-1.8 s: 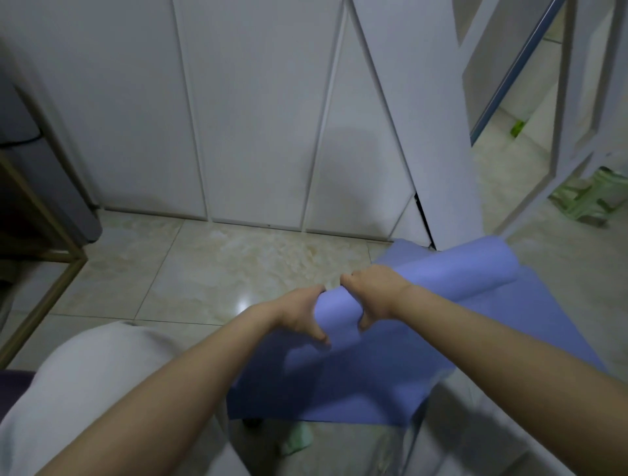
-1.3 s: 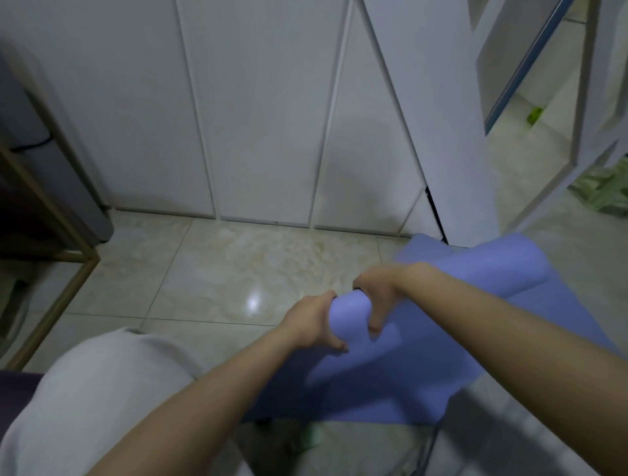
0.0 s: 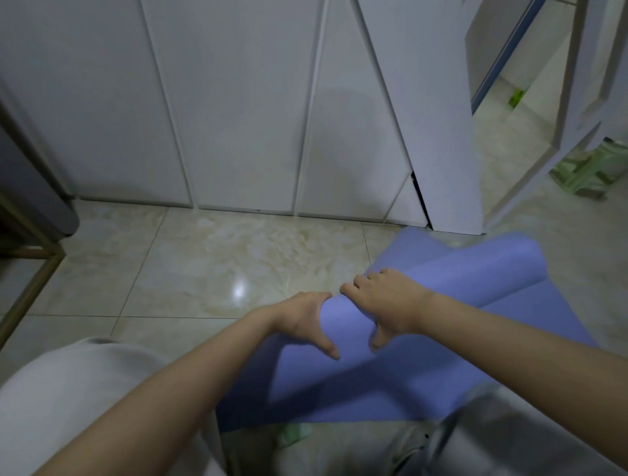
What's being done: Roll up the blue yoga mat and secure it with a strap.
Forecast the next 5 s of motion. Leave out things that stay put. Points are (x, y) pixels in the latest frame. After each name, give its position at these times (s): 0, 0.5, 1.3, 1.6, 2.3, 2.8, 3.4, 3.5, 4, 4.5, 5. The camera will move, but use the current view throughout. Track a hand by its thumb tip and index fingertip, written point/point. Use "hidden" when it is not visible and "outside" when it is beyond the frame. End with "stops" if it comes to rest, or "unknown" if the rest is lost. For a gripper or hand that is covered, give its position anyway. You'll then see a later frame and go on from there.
blue yoga mat: (368, 339) (349, 297) (295, 250) (297, 264) (303, 290) (310, 305) (316, 317) (314, 319) (322, 317) (323, 319) (315, 318)
left hand: (339, 351)/(339, 307) (302, 311)/(300, 271) (228, 235)/(247, 216) (253, 259)/(262, 234) (271, 301)/(279, 260) (289, 325)/(296, 268) (295, 333)/(301, 285) (295, 341)/(302, 283) (305, 326)/(316, 270) (298, 330)/(307, 280) (300, 331)/(302, 284)
right hand: (370, 338)/(350, 289) (371, 275)/(354, 246) (333, 253)/(324, 219) (325, 266)/(317, 226) (319, 288)/(310, 248) (322, 315)/(316, 285) (328, 324)/(320, 278) (324, 329)/(319, 285) (327, 324)/(320, 282) (328, 316)/(326, 274) (326, 328)/(320, 268)

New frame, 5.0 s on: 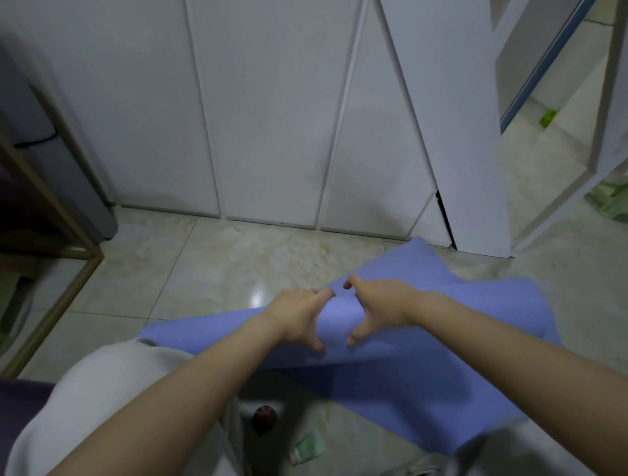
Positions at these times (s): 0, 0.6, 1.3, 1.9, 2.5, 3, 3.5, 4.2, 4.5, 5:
blue yoga mat: (339, 334) (343, 337) (347, 342) (347, 327) (337, 316) (336, 329) (332, 324) (345, 338) (340, 334) (346, 327)
left hand: (323, 345)/(326, 298) (323, 353)/(337, 283) (324, 355)/(334, 303) (331, 334)/(341, 282) (318, 330)/(324, 274) (319, 343)/(330, 294) (318, 342)/(325, 283) (331, 353)/(340, 299) (330, 352)/(337, 291) (335, 342)/(338, 289)
right hand: (350, 344)/(345, 284) (358, 341)/(350, 283) (365, 340)/(354, 295) (358, 335)/(352, 289) (352, 313)/(345, 272) (353, 338)/(343, 289) (346, 329)/(341, 283) (361, 340)/(343, 291) (357, 336)/(348, 289) (359, 334)/(351, 286)

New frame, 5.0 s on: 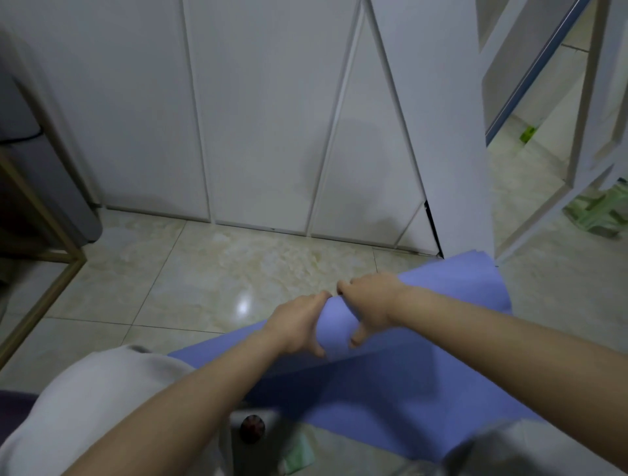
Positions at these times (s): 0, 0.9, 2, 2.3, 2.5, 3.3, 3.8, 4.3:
blue yoga mat: (339, 334) (335, 327) (286, 238) (283, 268) (287, 288) (304, 304) (301, 310) (307, 318)
left hand: (328, 349)/(331, 295) (327, 345)/(324, 290) (256, 248)/(284, 202) (275, 274)/(292, 232) (285, 293)/(302, 250) (298, 321)/(295, 267) (296, 333)/(298, 270) (303, 337)/(308, 279)
right hand: (352, 341)/(345, 293) (348, 328)/(341, 279) (330, 270)/(321, 214) (333, 306)/(325, 243) (324, 323)/(319, 255) (331, 308)/(301, 251) (325, 319)/(315, 266) (325, 330)/(317, 276)

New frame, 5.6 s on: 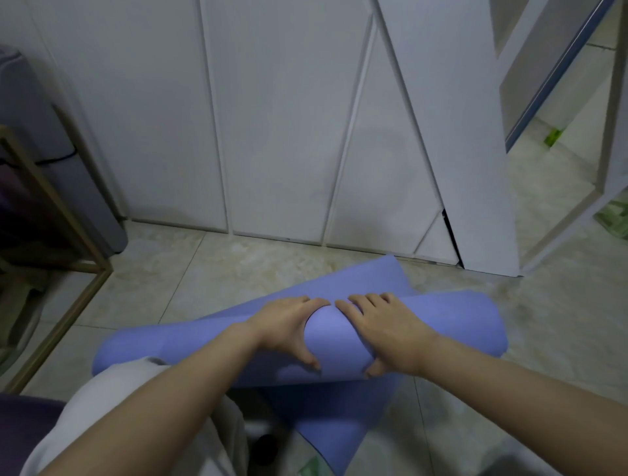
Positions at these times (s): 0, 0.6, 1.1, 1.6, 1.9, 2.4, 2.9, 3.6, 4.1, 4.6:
blue yoga mat: (326, 343) (323, 343) (323, 354) (316, 333) (318, 317) (317, 323) (318, 312) (319, 323) (322, 324) (324, 336)
left hand: (321, 363)/(331, 301) (319, 366)/(331, 291) (317, 371)/(330, 309) (314, 355)/(322, 277) (321, 331)/(328, 266) (318, 345)/(324, 281) (319, 331)/(326, 256) (320, 344)/(329, 277) (328, 346)/(335, 276) (324, 356)/(340, 291)
right hand: (358, 364)/(336, 295) (346, 359)/(340, 299) (353, 367)/(326, 298) (335, 345)/(330, 289) (336, 330)/(336, 280) (349, 337)/(337, 283) (335, 326)/(341, 270) (358, 339)/(347, 288) (341, 337)/(353, 286) (363, 350)/(345, 292)

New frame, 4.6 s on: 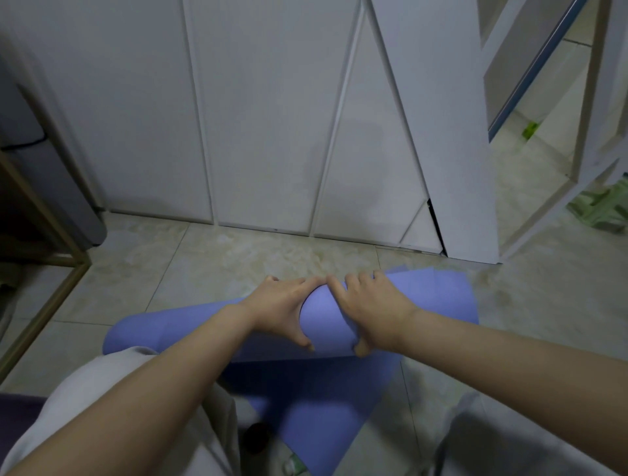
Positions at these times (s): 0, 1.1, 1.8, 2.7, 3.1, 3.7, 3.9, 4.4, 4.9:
blue yoga mat: (316, 322) (321, 319) (326, 322) (324, 323) (332, 328) (330, 324) (325, 323) (339, 338) (352, 334)
left hand: (316, 342)/(330, 278) (322, 341)/(331, 275) (333, 347)/(335, 271) (328, 349)/(328, 269) (334, 353)/(343, 275) (328, 348)/(342, 277) (327, 353)/(330, 273) (345, 365)/(355, 288) (356, 358)/(368, 296)
right hand: (354, 335)/(336, 279) (361, 326)/(338, 273) (343, 335)/(353, 289) (351, 337)/(351, 283) (355, 343)/(362, 288) (372, 330)/(355, 281) (357, 340)/(355, 282) (362, 350)/(372, 298) (397, 345)/(370, 285)

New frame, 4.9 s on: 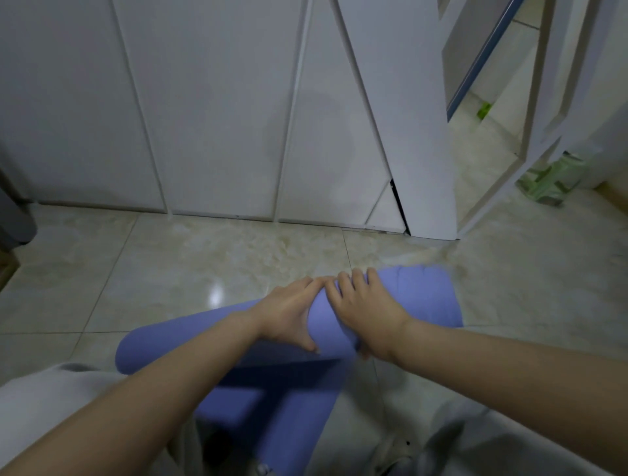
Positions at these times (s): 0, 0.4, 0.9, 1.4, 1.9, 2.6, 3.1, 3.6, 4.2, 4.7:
blue yoga mat: (316, 324) (308, 322) (324, 331) (318, 325) (338, 312) (322, 207) (289, 304) (294, 354) (307, 353) (298, 332)
left hand: (321, 348)/(332, 282) (306, 358)/(306, 280) (316, 356)/(332, 297) (304, 363)/(303, 288) (314, 340)/(328, 278) (294, 216)/(318, 151) (277, 326)/(294, 264) (292, 371)/(301, 294) (286, 375)/(315, 306) (290, 342)/(307, 282)
right hand: (361, 332)/(332, 272) (356, 339)/(347, 282) (362, 341)/(332, 282) (356, 334)/(341, 288) (386, 329)/(366, 268) (389, 242)/(374, 162) (336, 324)/(320, 264) (330, 363)/(326, 303) (337, 357)/(337, 306) (337, 352)/(323, 276)

